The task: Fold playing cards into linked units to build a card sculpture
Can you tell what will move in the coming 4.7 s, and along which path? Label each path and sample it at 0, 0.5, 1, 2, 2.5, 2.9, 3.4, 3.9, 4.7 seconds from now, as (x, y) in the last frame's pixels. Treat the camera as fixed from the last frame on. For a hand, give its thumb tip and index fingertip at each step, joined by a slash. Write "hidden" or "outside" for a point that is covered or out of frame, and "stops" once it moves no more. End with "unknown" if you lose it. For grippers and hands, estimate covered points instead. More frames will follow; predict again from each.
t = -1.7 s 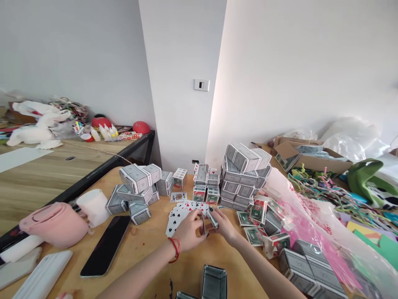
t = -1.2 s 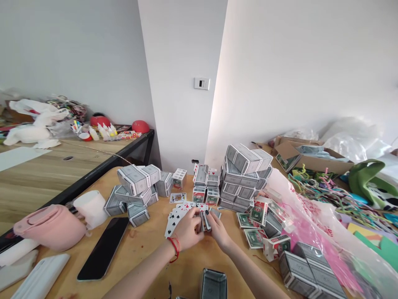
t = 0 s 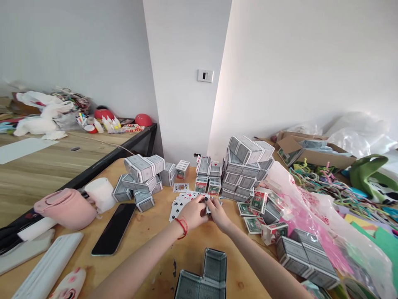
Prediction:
left hand: (205, 217)/(203, 218) (209, 214)/(207, 213) (206, 212)/(207, 213) (206, 216)/(208, 210) (206, 214)/(209, 204) (206, 218)/(210, 204) (205, 202)/(206, 196) (205, 205)/(207, 199) (210, 213)/(210, 199)
right hand: (207, 200)/(205, 203) (207, 196)/(208, 200) (210, 198)/(208, 201) (210, 203)/(208, 199) (204, 207)/(204, 204) (205, 206)/(205, 202) (206, 206)/(212, 195) (203, 210)/(209, 196) (212, 205)/(213, 193)

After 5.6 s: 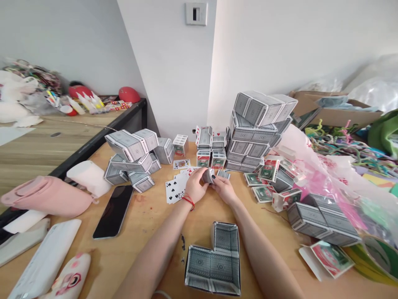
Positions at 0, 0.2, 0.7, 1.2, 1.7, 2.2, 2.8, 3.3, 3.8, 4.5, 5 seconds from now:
folded grey playing card unit: (209, 175) (210, 176) (211, 178) (213, 177) (214, 180) (222, 175) (218, 174) stops
black-suit playing card: hidden hidden hidden hidden hidden hidden hidden hidden hidden (183, 189) (193, 178)
left hand: (206, 184)/(209, 169) (207, 186)/(211, 171) (208, 187)/(213, 172) (208, 184)/(213, 171) (216, 188)/(216, 173) (211, 184)/(215, 178) (212, 187)/(217, 186) (192, 189)/(186, 176) (184, 192)/(181, 178) (181, 187)/(181, 177) (196, 183)/(196, 168)
right hand: (214, 178)/(208, 178) (214, 178)/(209, 181) (213, 177)/(214, 187) (211, 181)/(210, 183) (217, 176)/(214, 178) (223, 174)/(228, 167) (226, 175)/(224, 174) (223, 178)/(220, 179) (221, 182)/(217, 182) (218, 182)/(215, 181) (219, 179)/(216, 185)

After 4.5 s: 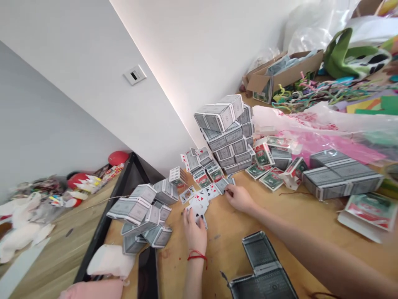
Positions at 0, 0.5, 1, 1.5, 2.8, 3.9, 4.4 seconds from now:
black-suit playing card: (200, 219) (200, 206) (216, 203) (217, 202) (221, 192) (221, 198) (222, 196)
black-suit playing card: hidden hidden (198, 222) (193, 230) (215, 200) (209, 199) (214, 197)
left hand: (197, 218)/(193, 208) (206, 209)/(197, 196) (207, 227)/(188, 214) (198, 240)/(186, 225) (220, 201)/(212, 193) (200, 197)/(200, 193) (209, 196)/(209, 193)

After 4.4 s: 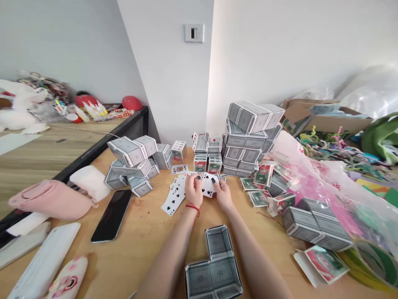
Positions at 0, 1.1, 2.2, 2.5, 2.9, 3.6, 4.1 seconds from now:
black-suit playing card: (210, 185) (225, 175) (207, 178) (210, 180) stops
black-suit playing card: (203, 183) (218, 175) (200, 181) stops
heart-shaped playing card box: (216, 269) (211, 264) (209, 226) stops
left hand: (199, 179)/(200, 177) (220, 171)/(216, 178) (199, 177)/(200, 179) (203, 176)/(203, 183) (203, 178)/(205, 178) (204, 181)/(203, 186) (203, 180)/(199, 187)
right hand: (214, 182)/(214, 184) (184, 273)/(163, 283) (219, 180)/(215, 179) (214, 182)/(214, 184) (211, 185)/(212, 182) (214, 180)/(214, 186) (214, 180)/(214, 186)

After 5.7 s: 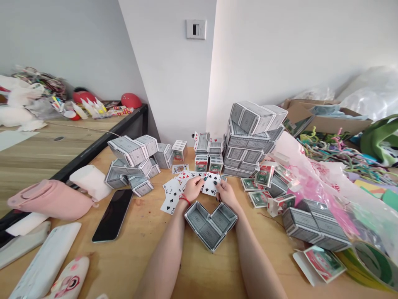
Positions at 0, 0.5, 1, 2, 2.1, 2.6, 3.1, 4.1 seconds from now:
left hand: (205, 180)/(202, 187) (205, 179)/(200, 188) (205, 179)/(203, 186) (203, 180)/(203, 185) (203, 180)/(204, 185) (203, 180)/(201, 187) (202, 180)/(205, 181) (207, 185)/(209, 181)

